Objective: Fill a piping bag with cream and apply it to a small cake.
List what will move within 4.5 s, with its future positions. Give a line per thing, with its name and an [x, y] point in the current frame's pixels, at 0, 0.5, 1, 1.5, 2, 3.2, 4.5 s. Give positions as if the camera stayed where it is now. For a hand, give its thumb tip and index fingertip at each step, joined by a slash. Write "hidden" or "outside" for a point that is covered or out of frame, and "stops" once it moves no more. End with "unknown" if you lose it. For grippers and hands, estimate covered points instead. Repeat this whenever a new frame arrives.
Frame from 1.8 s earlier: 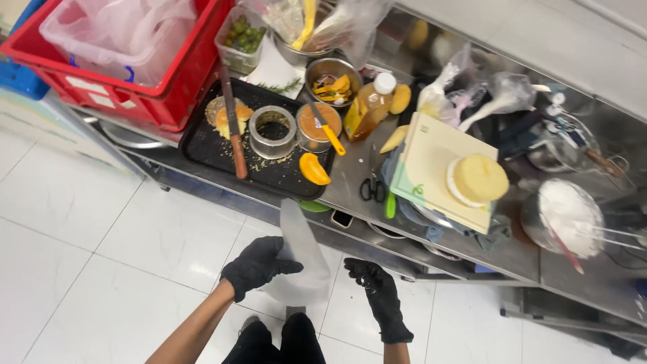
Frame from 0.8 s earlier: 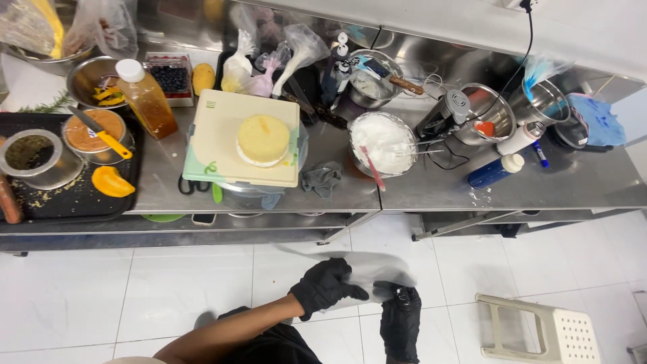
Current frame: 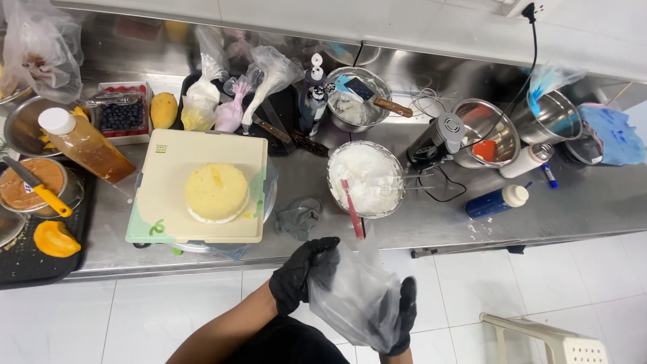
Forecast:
clear plastic piping bag: [354, 298] [341, 243] [320, 194] [360, 230] [323, 282] [323, 190] [334, 191]
red spatula: [352, 208] [352, 208] [352, 208] [352, 208] [352, 208] [387, 168] [388, 181]
left hand: [332, 243]/[324, 254] [307, 241]/[317, 232] [337, 199]/[339, 187] [342, 188]/[338, 172] [289, 228]/[285, 210] [340, 195]/[328, 170] [370, 194]/[355, 172]
right hand: [408, 287]/[382, 279] [387, 199]/[372, 196] [366, 211]/[368, 194] [393, 174]/[366, 156] [305, 234]/[302, 228] [401, 186]/[393, 178] [405, 237]/[403, 218]

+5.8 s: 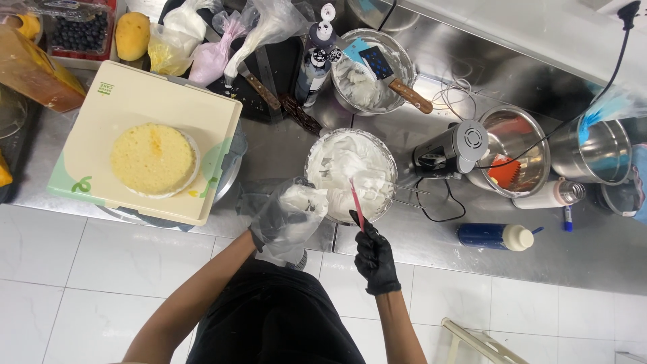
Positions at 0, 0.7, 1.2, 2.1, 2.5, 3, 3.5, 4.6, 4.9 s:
clear plastic piping bag: [291, 217] [297, 214] [297, 220] [303, 206] [301, 214] [288, 229] [301, 236] [298, 245] [274, 298]
red spatula: [357, 202] [333, 258] [352, 207] [338, 247] [380, 271] [373, 279] [360, 216] [388, 220] [361, 214]
left hand: [320, 225]/[306, 173] [319, 241]/[316, 190] [307, 226]/[301, 197] [327, 229]/[321, 182] [332, 238]/[324, 182] [304, 235]/[292, 203] [314, 230]/[315, 197] [314, 246]/[289, 200] [269, 270]/[236, 230]
right hand: [370, 228]/[352, 214] [385, 298]/[382, 314] [364, 222]/[358, 219] [357, 306]/[356, 297] [447, 336]/[437, 334] [397, 310]/[384, 285] [374, 227]/[366, 227] [405, 251]/[407, 225] [335, 247]/[324, 228]

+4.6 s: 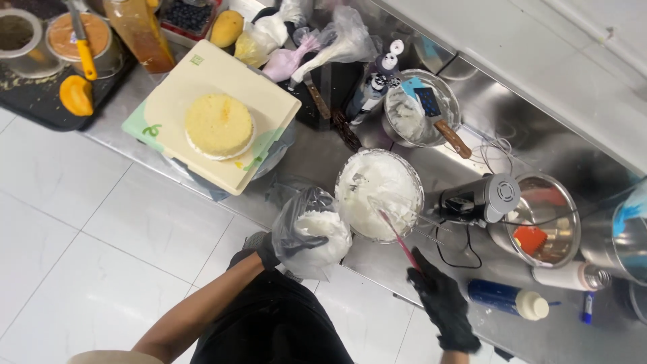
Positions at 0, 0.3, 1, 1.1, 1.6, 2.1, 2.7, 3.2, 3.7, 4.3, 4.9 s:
clear plastic piping bag: [311, 233] [278, 271] [16, 340] outside [41, 301] outside outside [1, 109] [11, 90] outside outside
red spatula: [400, 241] [351, 180] stops
black-handled scissors: hidden hidden [168, 101] [168, 101] [168, 101] [168, 101] [168, 101] [168, 101] [168, 101] [168, 101] [193, 100]
left hand: [326, 238]/[315, 190] [281, 242]/[262, 199] outside outside [18, 298]/[21, 263] outside outside outside [5, 102]/[22, 90] outside/[20, 85] outside
right hand: [410, 274]/[418, 251] [343, 250]/[337, 230] [299, 186]/[302, 180] [301, 179]/[302, 174] [105, 251]/[89, 253] outside outside [102, 127]/[94, 109] unknown

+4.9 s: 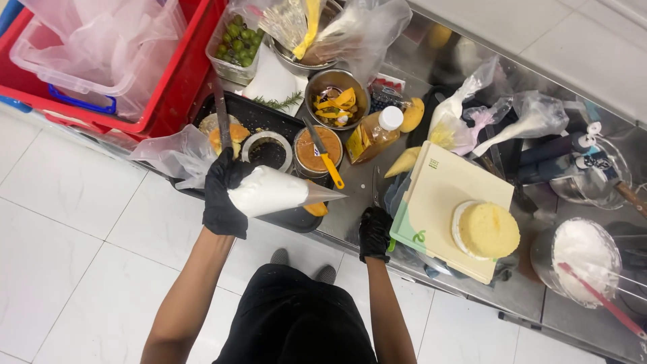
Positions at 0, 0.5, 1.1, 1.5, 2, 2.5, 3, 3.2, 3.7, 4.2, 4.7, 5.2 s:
clear plastic piping bag: [258, 189] [270, 184] [284, 198] [287, 202] [280, 200] [299, 244] [403, 338] outside [529, 326] [518, 298] [480, 305] [481, 300]
black-handled scissors: [376, 200] [361, 230] [365, 224] [364, 225] [361, 227] [356, 212] stops
small round sponge cake: [487, 231] [487, 231] [487, 231] [487, 231] [487, 231] [487, 231] [487, 231] [487, 231] [455, 242] [438, 224] [432, 218] [429, 219]
square beige and green board: [452, 211] [452, 211] [452, 211] [452, 211] [452, 211] [452, 211] [452, 211] [452, 211] [464, 231] [463, 222] [460, 219] [456, 214]
round metal cake turntable: [440, 218] [440, 218] [440, 218] [440, 218] [440, 218] [440, 218] [440, 218] [440, 218] [449, 237] [443, 227] [440, 227] [436, 224]
left hand: [227, 155]/[234, 161] [240, 148]/[239, 172] [256, 166]/[259, 180] [260, 169]/[269, 174] [245, 170]/[250, 182] [312, 218]/[316, 200] [402, 319]/[417, 308] [404, 279]/[410, 283] [407, 281]/[412, 275] [370, 239]/[392, 239] [363, 232]/[383, 236] [362, 225]/[386, 236]
right hand: [366, 216]/[370, 211] [354, 247]/[352, 228] [363, 249]/[351, 228] [363, 243]/[349, 227] [359, 242]/[355, 225] [324, 267]/[329, 227] [416, 342]/[417, 322] outside/[506, 363] [586, 338]/[563, 333] [571, 309]/[534, 286] [532, 307]/[508, 302] [529, 306]/[504, 295]

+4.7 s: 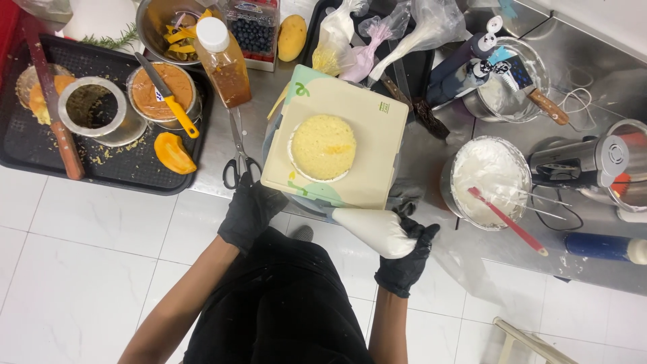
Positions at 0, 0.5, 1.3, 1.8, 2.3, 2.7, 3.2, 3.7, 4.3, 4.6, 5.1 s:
clear plastic piping bag: [384, 233] [379, 226] [381, 197] [386, 188] [400, 191] [412, 202] [417, 217] [410, 214] [393, 191] [422, 194] [421, 216]
small round sponge cake: [322, 147] [318, 145] [320, 126] [328, 119] [341, 117] [355, 126] [352, 149] [332, 155] [307, 141] [307, 124] [323, 125]
square beige and green board: [336, 140] [331, 137] [332, 142] [336, 149] [326, 157] [320, 151] [313, 145] [316, 132] [325, 137] [325, 141] [335, 146]
round metal cake turntable: [331, 155] [325, 153] [327, 149] [329, 149] [324, 151] [320, 144] [319, 147] [321, 146] [320, 147] [320, 142] [328, 144]
left hand: [246, 171]/[277, 174] [244, 163]/[280, 174] [242, 156]/[273, 173] [239, 161]/[270, 167] [235, 154]/[267, 166] [219, 139]/[259, 146] [227, 154]/[263, 160] [239, 148]/[273, 156] [220, 147]/[255, 152] [221, 139]/[253, 153] [288, 219]/[298, 215]
right hand: [433, 226]/[411, 225] [425, 225]/[401, 218] [434, 195]/[414, 194] [439, 190]/[425, 182] [456, 198]/[440, 186] [469, 209]/[456, 194] [477, 226]/[464, 213] [466, 216]/[458, 210] [441, 192]/[450, 178] [478, 199]/[460, 192] [464, 223]/[458, 208]

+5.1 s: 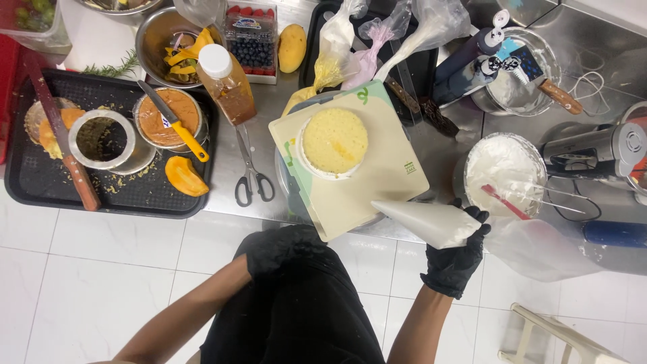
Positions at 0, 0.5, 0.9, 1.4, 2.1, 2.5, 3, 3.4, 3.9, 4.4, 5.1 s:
clear plastic piping bag: [440, 224] [436, 216] [402, 198] [405, 193] [437, 199] [445, 212] [434, 209] [417, 189] [453, 183] [418, 192] [428, 192]
small round sponge cake: [335, 141] [333, 142] [329, 144] [337, 136] [365, 139] [367, 157] [342, 169] [325, 156] [329, 134] [339, 135] [359, 135]
square beige and green board: [349, 161] [348, 166] [342, 165] [340, 167] [328, 160] [329, 152] [338, 150] [343, 156] [335, 163] [334, 171] [330, 162]
left hand: [307, 238]/[317, 233] [322, 230]/[322, 238] [295, 220]/[300, 221] [252, 179]/[280, 180] [242, 172]/[282, 170] [235, 166]/[272, 166] [231, 171]/[265, 170] [234, 172]/[271, 174] [232, 158]/[273, 158] [261, 177]/[297, 181] [231, 165]/[274, 165]
right hand: [485, 231]/[478, 215] [486, 220]/[468, 203] [457, 195]/[439, 185] [465, 191]/[444, 197] [504, 204]/[483, 203] [511, 215]/[498, 208] [497, 204]/[479, 211] [464, 159]/[464, 150] [516, 190]/[499, 169] [466, 188]/[444, 173] [468, 193]/[489, 193]

